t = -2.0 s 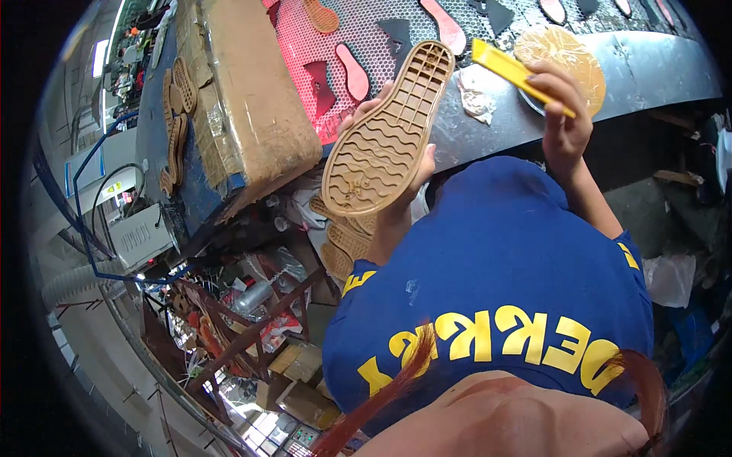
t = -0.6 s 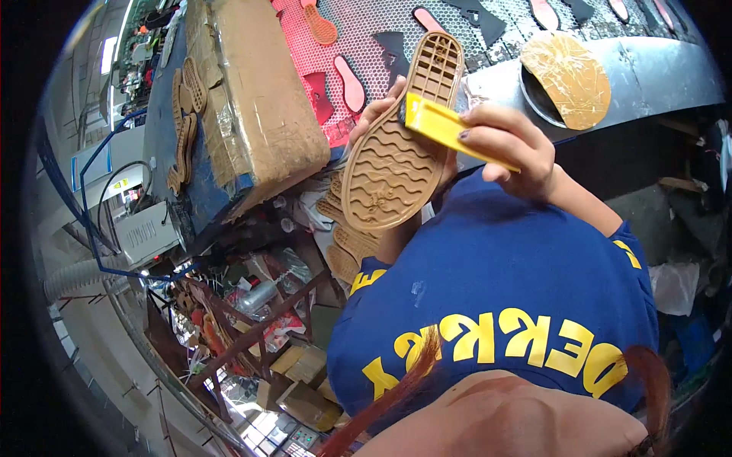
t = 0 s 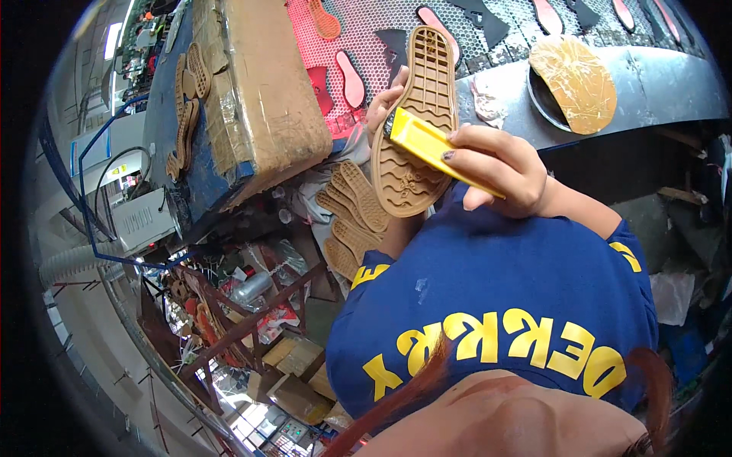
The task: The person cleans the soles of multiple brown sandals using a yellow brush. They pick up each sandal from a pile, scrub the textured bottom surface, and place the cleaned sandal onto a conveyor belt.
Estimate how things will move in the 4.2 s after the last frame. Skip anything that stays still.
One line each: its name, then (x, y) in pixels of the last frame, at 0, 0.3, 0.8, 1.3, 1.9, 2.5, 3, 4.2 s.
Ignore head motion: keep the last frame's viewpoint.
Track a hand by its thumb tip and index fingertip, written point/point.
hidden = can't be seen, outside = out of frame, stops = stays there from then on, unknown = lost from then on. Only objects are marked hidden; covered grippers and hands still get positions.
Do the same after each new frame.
yellow brush: (435, 149) (427, 167) (422, 185) (455, 83) (417, 75) (414, 86) (412, 147) (570, 94)
brown rubber sandal sole: (417, 123) (421, 126) (426, 129) (387, 106) (395, 131) (383, 131) (389, 128) (376, 79)
left hand: (380, 112)/(392, 82) (451, 128)/(413, 86) (467, 133)/(442, 83) (356, 107)/(397, 70) (359, 99)/(418, 76) (359, 103)/(404, 75) (377, 87)/(419, 65) (363, 70)/(379, 60)
right hand: (467, 218)/(453, 155) (459, 228)/(451, 179) (461, 240)/(449, 197) (478, 101)/(479, 89) (438, 81)/(425, 70) (437, 93)/(422, 85) (434, 141)/(420, 136) (583, 92)/(582, 88)

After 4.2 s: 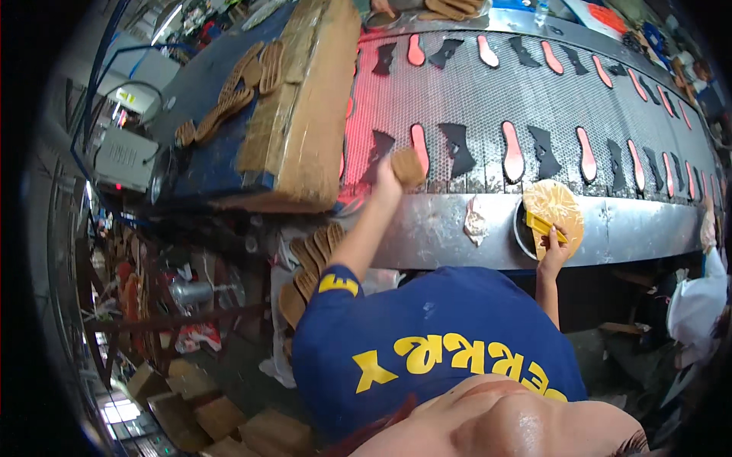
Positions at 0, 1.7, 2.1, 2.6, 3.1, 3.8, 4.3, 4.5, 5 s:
yellow brush: (543, 227) (531, 225) (530, 236) (527, 233) (527, 231) (526, 192) (498, 171) (498, 173) (492, 177)
brown rubber sandal sole: (407, 167) (371, 120) (371, 120) (371, 120) (371, 120) (371, 120) (371, 120) (371, 120) hidden
brown rubber sandal sole: (337, 239) (381, 229) (428, 207) (433, 207) (436, 198) (452, 190) (471, 197) (472, 199) (480, 202)
left hand: (390, 154)/(407, 152) (384, 248)/(362, 236) (397, 217)/(392, 190) (435, 224)/(406, 222) (429, 216)/(427, 206) (415, 195)/(447, 196) (429, 203)/(460, 196) (432, 207)/(462, 199) (436, 212)/(463, 201)
right hand: (554, 227)/(554, 224) (538, 224)/(540, 222) (532, 233)/(535, 230) (524, 236)/(525, 233) (531, 232)/(533, 229) (540, 194)/(533, 186) (501, 182)/(503, 175) (495, 186)/(501, 176) (489, 194)/(495, 180)

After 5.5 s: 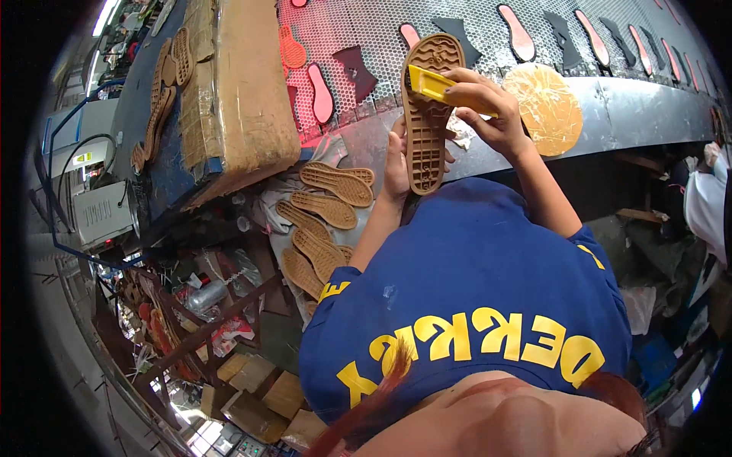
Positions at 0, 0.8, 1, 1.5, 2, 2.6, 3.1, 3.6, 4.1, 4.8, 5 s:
yellow brush: (443, 89) (438, 153) (444, 165) (440, 174) (443, 173) (461, 138) (514, 122) (509, 122) (531, 98) (474, 108) (466, 114)
brown rubber sandal sole: (429, 112) (416, 114) (417, 116) (417, 122) (426, 129) (438, 126) (366, 110) (353, 127) (352, 130) (363, 165) (365, 167)
left hand: (383, 131)/(428, 112) (373, 118)/(413, 103) (374, 118)/(418, 103) (376, 120)/(420, 110) (381, 118)/(424, 114) (394, 112)/(440, 115) (401, 128)/(376, 91) (396, 141)/(366, 97) (391, 143)/(311, 101) (410, 186)/(295, 154) (408, 190)/(316, 139)
right hand: (453, 111)/(452, 92) (448, 171)/(447, 153) (455, 182)/(452, 164) (453, 192)/(449, 174) (463, 184)/(454, 175) (480, 140)/(474, 142) (515, 128)/(513, 124) (509, 129)/(505, 124) (540, 107)/(536, 96) (477, 167)/(483, 122) (473, 171)/(478, 131)

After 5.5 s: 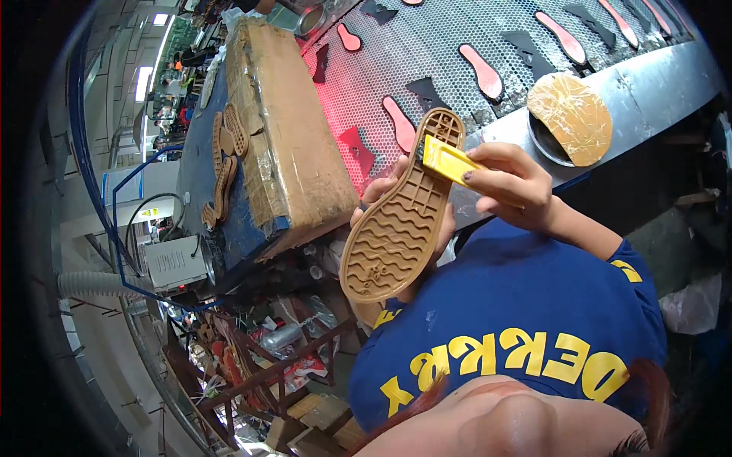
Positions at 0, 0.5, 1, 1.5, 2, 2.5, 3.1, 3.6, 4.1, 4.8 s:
yellow brush: (457, 166) (428, 203) (412, 215) (410, 228) (444, 192) (438, 123) (459, 102) (443, 103) (438, 105) (438, 175)
brown rubber sandal sole: (403, 213) (406, 201) (400, 190) (401, 186) (406, 188) (393, 177) (404, 182) (406, 184) (400, 191) (401, 187)
left hand: (446, 201)/(412, 159) (362, 197)/(387, 168) (435, 176)/(397, 161) (439, 179)/(425, 151) (430, 180)/(426, 154) (374, 173)/(423, 147) (379, 161)/(431, 140) (390, 159)/(435, 140) (388, 166)/(431, 143) (383, 163)/(432, 150)
right hand: (473, 216)/(470, 178) (443, 244)/(440, 213) (432, 259)/(423, 227) (435, 266)/(423, 238) (459, 217)/(462, 195) (463, 139)/(455, 131) (469, 112)/(467, 98) (459, 120)/(454, 115) (456, 122)/(451, 117) (453, 171)/(439, 165)

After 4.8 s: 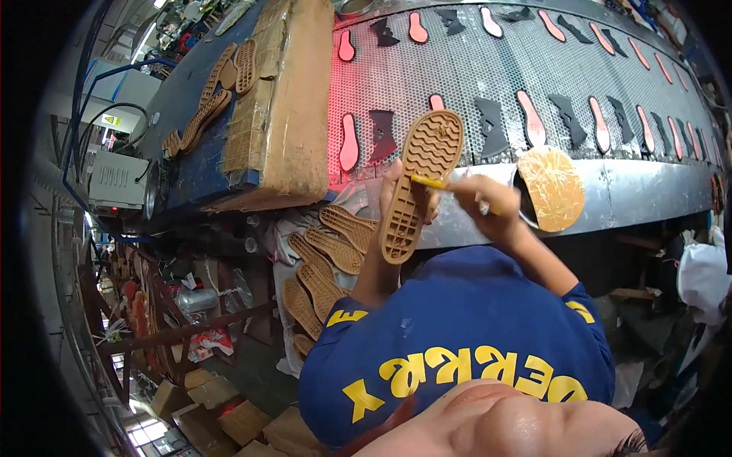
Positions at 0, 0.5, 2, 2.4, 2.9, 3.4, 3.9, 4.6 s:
yellow brush: (446, 187) (444, 157) (537, 202) (530, 184) (521, 185) (530, 190) (533, 201) (524, 192)
brown rubber sandal sole: (420, 183) (413, 185) (368, 79) stops
brown rubber sandal sole: (348, 227) (348, 227) (348, 227) (353, 224) (403, 230) (398, 232) (408, 205) (442, 150)
left hand: (391, 157)/(441, 165) (391, 162)/(430, 162) (396, 224)/(375, 203) (386, 233)/(353, 234) (405, 255)/(399, 233) (395, 245)/(379, 235) (420, 204)/(414, 197) (421, 182)/(432, 172)
right hand: (459, 189)/(453, 178) (452, 167)/(442, 156) (545, 201)/(544, 194) (536, 183)/(536, 175) (526, 184)/(526, 177) (534, 192)/(534, 184) (536, 205)/(535, 199) (525, 198)/(526, 191)

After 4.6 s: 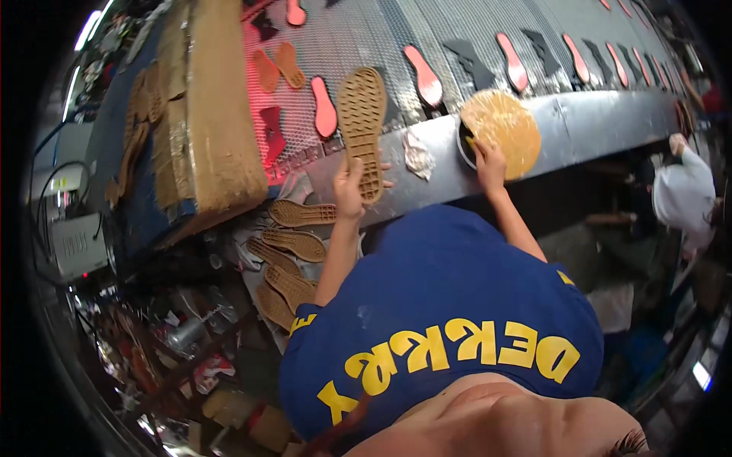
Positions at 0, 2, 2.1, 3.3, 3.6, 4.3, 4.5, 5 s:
yellow brush: (474, 143) (413, 91) (414, 91) (386, 177) (398, 118) (390, 173) (381, 204) (378, 209)
brown rubber sandal sole: (363, 131) (387, 144) (388, 144) (370, 146) (380, 152) (378, 155) (372, 153) (369, 159)
left hand: (358, 158)/(369, 144) (354, 177)/(386, 152) (356, 177)/(388, 153) (314, 167)/(367, 143) (318, 174)/(375, 150) (320, 171)/(373, 150) (315, 171)/(365, 150) (310, 171)/(366, 152)
right hand: (476, 148)/(476, 142) (416, 124)/(425, 102) (415, 124)/(424, 102) (405, 202)/(409, 182) (410, 141)/(417, 125) (409, 197)/(414, 178) (402, 227)/(405, 208) (397, 235)/(398, 214)

